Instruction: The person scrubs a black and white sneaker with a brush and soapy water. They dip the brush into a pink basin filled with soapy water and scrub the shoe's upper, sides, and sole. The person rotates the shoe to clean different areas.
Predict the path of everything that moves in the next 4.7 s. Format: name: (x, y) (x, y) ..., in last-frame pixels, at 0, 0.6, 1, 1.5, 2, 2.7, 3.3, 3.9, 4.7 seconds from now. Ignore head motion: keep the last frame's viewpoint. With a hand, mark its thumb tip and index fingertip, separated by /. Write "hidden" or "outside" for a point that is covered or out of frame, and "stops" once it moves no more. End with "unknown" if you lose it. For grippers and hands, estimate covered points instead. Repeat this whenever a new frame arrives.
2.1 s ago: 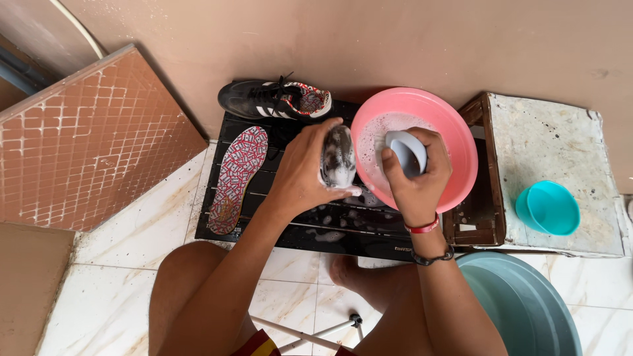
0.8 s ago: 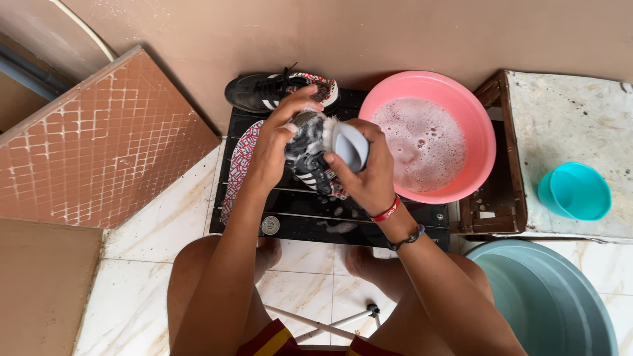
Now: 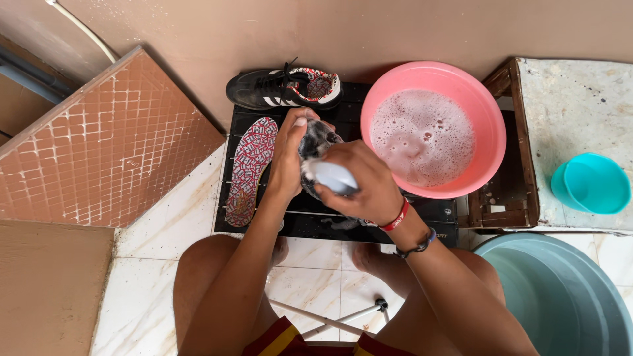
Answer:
black sneaker with white stripes: (318, 161) (321, 164) (322, 165) (324, 174) (328, 181) (329, 180) (328, 178) (341, 179) (339, 183)
pale blue scrub brush: (331, 177) (325, 180) (327, 179) (328, 172) (335, 160) (343, 165) (335, 171) (368, 139) (358, 154)
left hand: (304, 122)/(318, 118) (300, 125)/(323, 121) (304, 127)/(327, 124) (306, 131)/(329, 127) (304, 133)/(328, 129) (308, 134)/(332, 131) stops
right hand: (315, 185)/(323, 160) (308, 182)/(311, 166) (308, 181)/(314, 167) (314, 174)/(320, 157) (318, 162)/(327, 146) (323, 168)/(333, 150) (317, 172)/(323, 157) (357, 130)/(372, 120) (338, 159)/(350, 136)

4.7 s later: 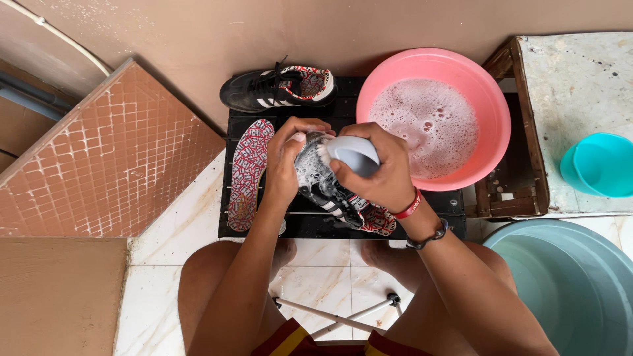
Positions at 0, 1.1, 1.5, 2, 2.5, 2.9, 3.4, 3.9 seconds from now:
black sneaker with white stripes: (333, 186) (331, 181) (330, 180) (326, 177) (323, 167) (324, 167) (320, 167) (325, 169)
pale blue scrub brush: (350, 155) (343, 150) (345, 145) (334, 167) (321, 191) (327, 190) (323, 194) (325, 177)
left hand: (301, 136)/(325, 133) (304, 122)/(332, 122) (308, 126)/(330, 123) (303, 126)/(328, 124) (302, 128)/(327, 126) (303, 126)/(329, 123) (298, 125)/(320, 123) (306, 125)/(329, 124)
right hand: (331, 161)/(341, 137) (326, 151)/(341, 130) (334, 147)/(350, 129) (315, 171)/(326, 149) (303, 194)/(308, 178) (309, 193)/(314, 177) (306, 193)/(307, 183) (309, 178)/(311, 165)

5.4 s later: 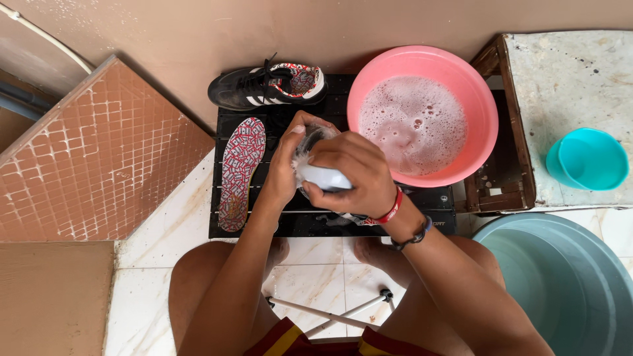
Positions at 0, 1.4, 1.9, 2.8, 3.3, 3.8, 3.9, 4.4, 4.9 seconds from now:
black sneaker with white stripes: (323, 168) (343, 172) (342, 172) (307, 160) (314, 165) (320, 165) (321, 168) stops
pale blue scrub brush: (322, 177) (401, 139) (388, 139) (313, 181) (327, 188) (332, 201) (329, 175) (333, 166) (329, 179)
left hand: (302, 128)/(329, 129) (320, 140)/(304, 114) (315, 146)/(311, 124) (283, 109)/(294, 102) (282, 104)/(309, 99) (297, 107)/(321, 99) (300, 107)/(324, 99) (302, 111)/(330, 101) (299, 108)/(331, 101)
right hand: (299, 179)/(308, 164) (386, 146)/(401, 130) (374, 146)/(388, 130) (301, 189)/(312, 172) (324, 200)/(320, 183) (332, 210)/(323, 203) (329, 187)/(323, 178) (326, 178)/(325, 168) (323, 192)/(321, 183)

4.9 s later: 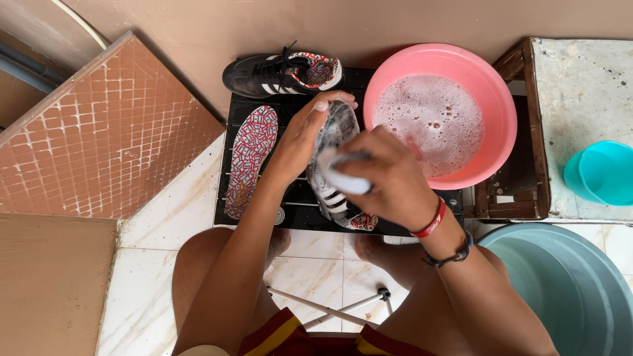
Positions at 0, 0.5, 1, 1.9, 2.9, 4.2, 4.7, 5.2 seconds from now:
pale blue scrub brush: (344, 173) (342, 184) (335, 194) (334, 192) (348, 199) (344, 173) (347, 163) (345, 162)
right hand: (337, 186)/(336, 177) (333, 194)/(331, 189) (335, 203)/(328, 196) (327, 204)/(326, 196) (343, 214)/(342, 201) (332, 186)/(335, 176) (336, 172)/(339, 163) (334, 172)/(336, 164)

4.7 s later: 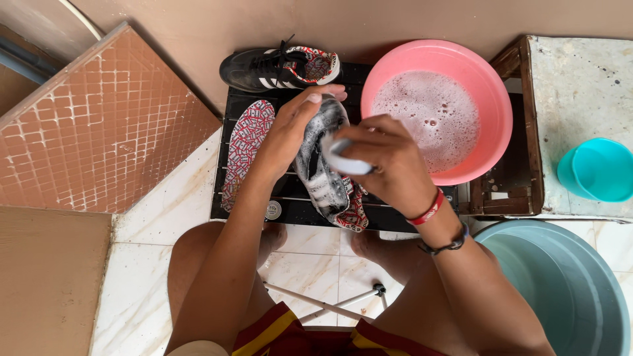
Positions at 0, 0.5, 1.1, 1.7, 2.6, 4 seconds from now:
black sneaker with white stripes: (325, 164) (328, 166) (327, 161) (332, 163) (306, 141) (299, 136)
pale blue scrub brush: (346, 157) (344, 156) (346, 176) (369, 155) (411, 130) (319, 152)
left hand: (317, 93)/(343, 86) (322, 95)/(350, 86) (317, 92)/(346, 86) (322, 98)/(350, 92) (262, 84)/(266, 78) (248, 93)/(247, 88)
right hand: (335, 166)/(338, 157) (333, 166)/(335, 158) (333, 192)/(335, 182) (347, 170)/(353, 156) (394, 143)/(413, 124) (304, 162)/(310, 127)

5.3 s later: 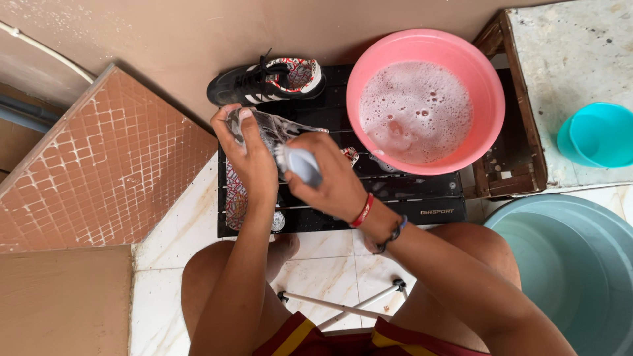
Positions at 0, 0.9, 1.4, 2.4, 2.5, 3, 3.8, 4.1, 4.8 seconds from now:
black sneaker with white stripes: (287, 146) (289, 145) (300, 155) (299, 143) (299, 142) (295, 145) (300, 149) (303, 146) (308, 151)
pale blue scrub brush: (300, 165) (306, 168) (320, 136) (314, 164) (304, 176) (307, 158) (316, 154) (319, 155) (332, 123)
left hand: (244, 112)/(236, 107) (242, 107)/(247, 98) (266, 112)/(275, 99) (276, 106)/(285, 97) (268, 107)/(276, 97) (268, 109)/(271, 100) (280, 109)/(286, 100) (282, 110)/(287, 99) (274, 105)/(279, 100)
right hand: (286, 174)/(288, 147) (294, 170)/(287, 154) (309, 136)/(311, 113) (297, 170)/(300, 150) (292, 178)/(287, 165) (292, 161)/(292, 141) (299, 157)/(305, 132) (298, 160)/(307, 133) (320, 124)/(330, 98)

